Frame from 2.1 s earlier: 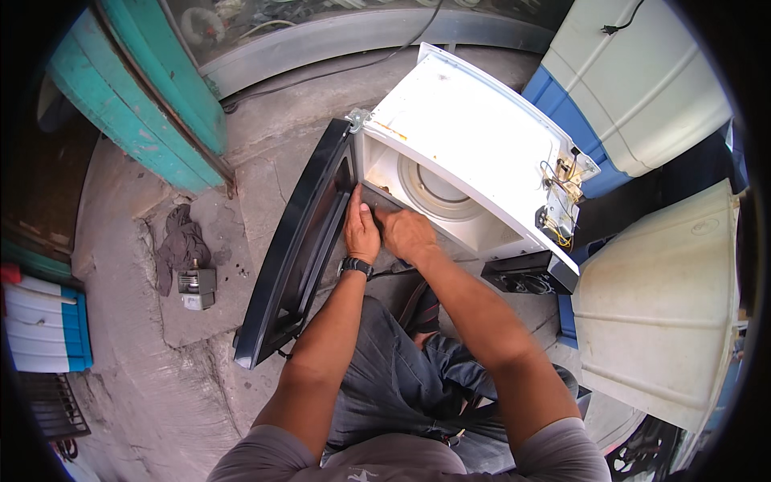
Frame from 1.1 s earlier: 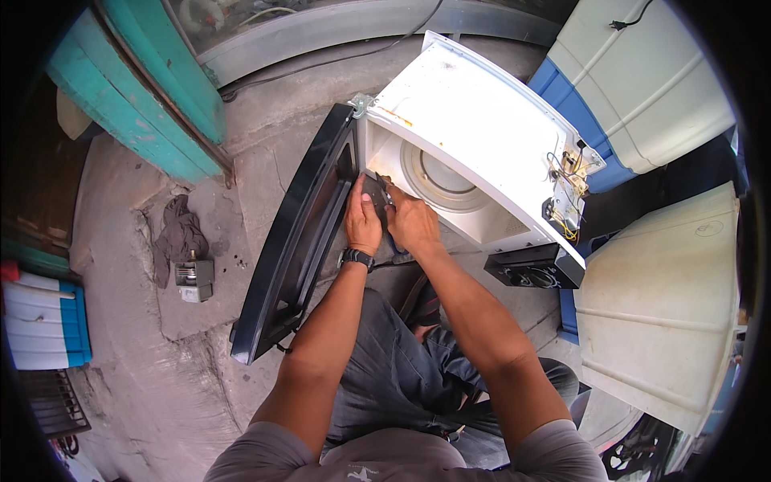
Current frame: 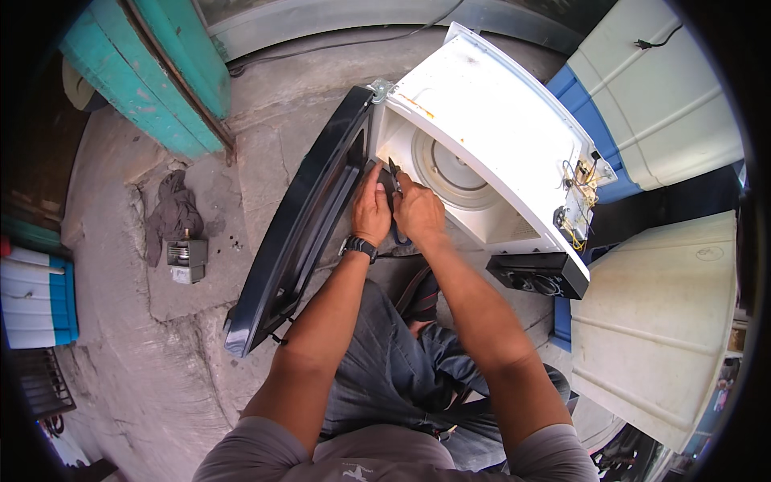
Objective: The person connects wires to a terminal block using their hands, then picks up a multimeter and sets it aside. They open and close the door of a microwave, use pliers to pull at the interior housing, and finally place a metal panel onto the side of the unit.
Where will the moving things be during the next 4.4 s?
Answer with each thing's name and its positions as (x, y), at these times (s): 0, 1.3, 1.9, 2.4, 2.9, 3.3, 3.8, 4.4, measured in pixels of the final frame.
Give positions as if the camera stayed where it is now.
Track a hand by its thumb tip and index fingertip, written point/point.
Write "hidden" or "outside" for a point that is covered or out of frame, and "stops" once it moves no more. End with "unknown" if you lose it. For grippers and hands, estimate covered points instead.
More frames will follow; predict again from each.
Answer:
dark-handled scissors: (396, 186) (389, 199) (398, 187) (408, 176) (399, 167) (401, 172) (410, 183) (404, 180)
right hand: (401, 193)/(406, 179) (394, 203)/(395, 187) (400, 196)/(403, 181) (416, 185)/(413, 169) (412, 166)/(409, 166) (415, 171)/(410, 169) (424, 178)/(418, 174) (407, 187)/(412, 181)

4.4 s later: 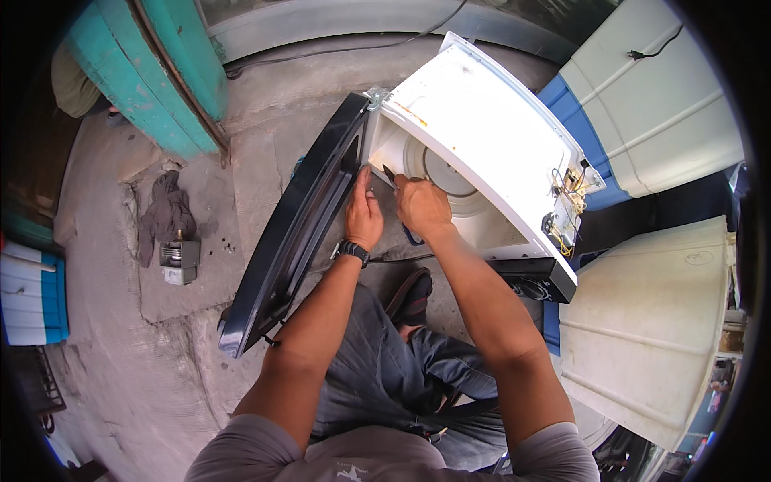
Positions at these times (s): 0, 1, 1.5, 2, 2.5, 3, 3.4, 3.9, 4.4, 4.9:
white microwave with black door: (470, 161) (470, 160) (462, 160) (461, 158) (462, 160) (465, 161) (486, 163) (500, 172) (520, 187) (536, 212)
dark-handled scissors: (396, 184) (399, 183) (378, 187) (393, 181) (397, 181) (386, 198) (409, 183) (415, 217) (477, 309) (468, 318)
right hand: (400, 191)/(405, 186) (397, 191)/(402, 181) (393, 193)/(397, 182) (396, 188)/(403, 177) (396, 188)/(403, 177) (392, 201)/(395, 190) (395, 194)/(400, 183) (402, 229)/(408, 215) (462, 315)/(470, 304) (461, 301)/(470, 297)

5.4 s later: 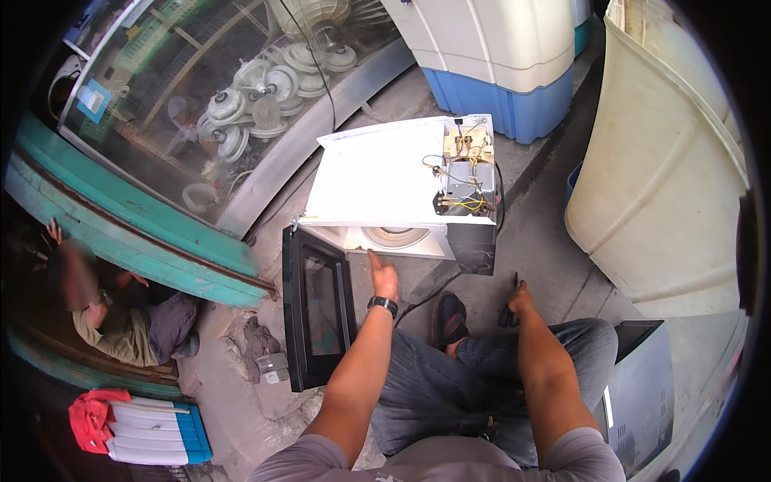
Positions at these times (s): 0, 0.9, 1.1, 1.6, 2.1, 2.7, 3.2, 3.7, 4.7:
white microwave with black door: (398, 211) (403, 208) (401, 210) (410, 205) (406, 202) (413, 201) stops
left hand: (393, 263)/(373, 246) (339, 364)/(339, 338) (357, 361)/(349, 327) (432, 291)/(401, 273) (471, 256)/(410, 252) (477, 277)/(430, 256) (457, 284)/(435, 261) (469, 274)/(462, 242) (339, 173)/(318, 165)
right hand: (518, 299)/(529, 283) (506, 259)/(501, 254) (504, 258)/(502, 254) (510, 254)/(502, 256) (518, 251)/(507, 257) (516, 252)/(509, 258) (513, 257)/(506, 260) (518, 265)/(513, 267) (514, 265)/(506, 263)

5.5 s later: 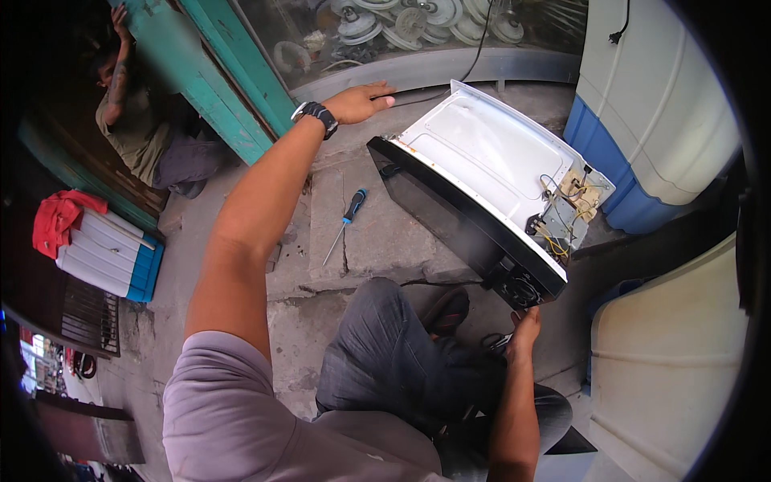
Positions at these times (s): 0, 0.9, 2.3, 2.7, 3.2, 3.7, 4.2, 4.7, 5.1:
black power cord with white plug: (440, 283) (440, 283) (440, 283) (440, 283) (440, 283) (440, 283) (492, 302) (648, 357) (602, 311)
left hand: (396, 100)/(396, 90) (344, 279)/(341, 259) (479, 305)/(504, 323) (491, 272)/(482, 257) (514, 267)/(503, 270) (519, 281)/(501, 270) (519, 277)/(504, 269) (506, 300)/(481, 270) (552, 341)/(554, 306)
right hand: (538, 303)/(529, 297) (507, 333)/(513, 324) (497, 337)/(516, 315) (503, 322)/(525, 312) (501, 325)/(517, 318) (534, 292)/(534, 289) (535, 283)/(532, 275) (637, 286)/(636, 261) (636, 197)/(629, 168)

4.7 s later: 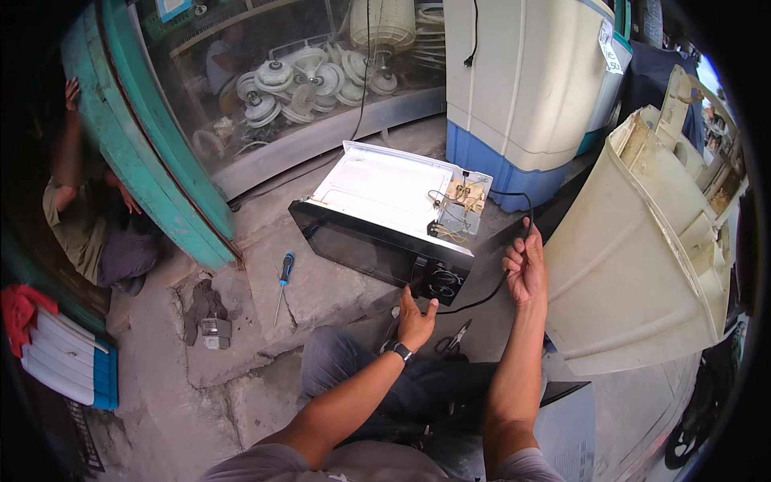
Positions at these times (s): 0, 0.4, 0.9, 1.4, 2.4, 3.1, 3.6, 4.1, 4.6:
black power cord with white plug: (528, 241) (479, 227) (436, 222) (343, 160) (359, 136) (452, 81) (384, 167) (363, 193) (370, 166)
left hand: (439, 301)/(410, 286) (489, 310)/(478, 285) (372, 251)/(363, 244) (247, 159)/(243, 170) (267, 127)/(260, 129) (388, 98)/(365, 110) (290, 176)/(278, 183) (303, 187)/(297, 181) (322, 199)/(316, 196)
right hand: (536, 236)/(529, 221) (500, 173)/(490, 157) (519, 154)/(527, 138) (370, 223)/(383, 206) (372, 264)/(379, 234) (369, 267)/(373, 235) (369, 265)/(373, 234) (377, 240)/(394, 208) (457, 161)/(483, 157)

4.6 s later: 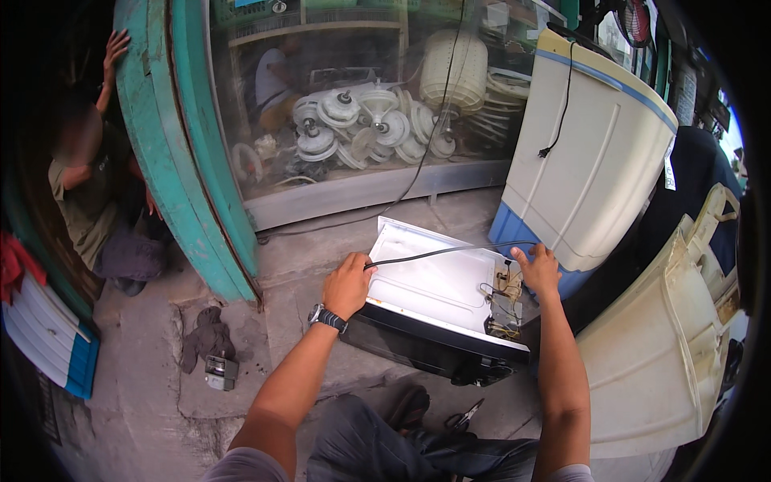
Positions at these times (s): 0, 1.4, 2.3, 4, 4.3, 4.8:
black power cord with white plug: (440, 252) (420, 233) (429, 212) (354, 248) stops
left hand: (373, 268)/(366, 263) (349, 258)/(347, 256) (357, 258)/(352, 253) (306, 324)/(308, 312) (352, 332)/(336, 306) (360, 330)/(334, 308)
right hand: (512, 253)/(534, 251) (527, 250)/(518, 249) (516, 233)/(521, 236) (435, 324)/(447, 313) (507, 277)/(515, 264) (524, 248)/(529, 247)

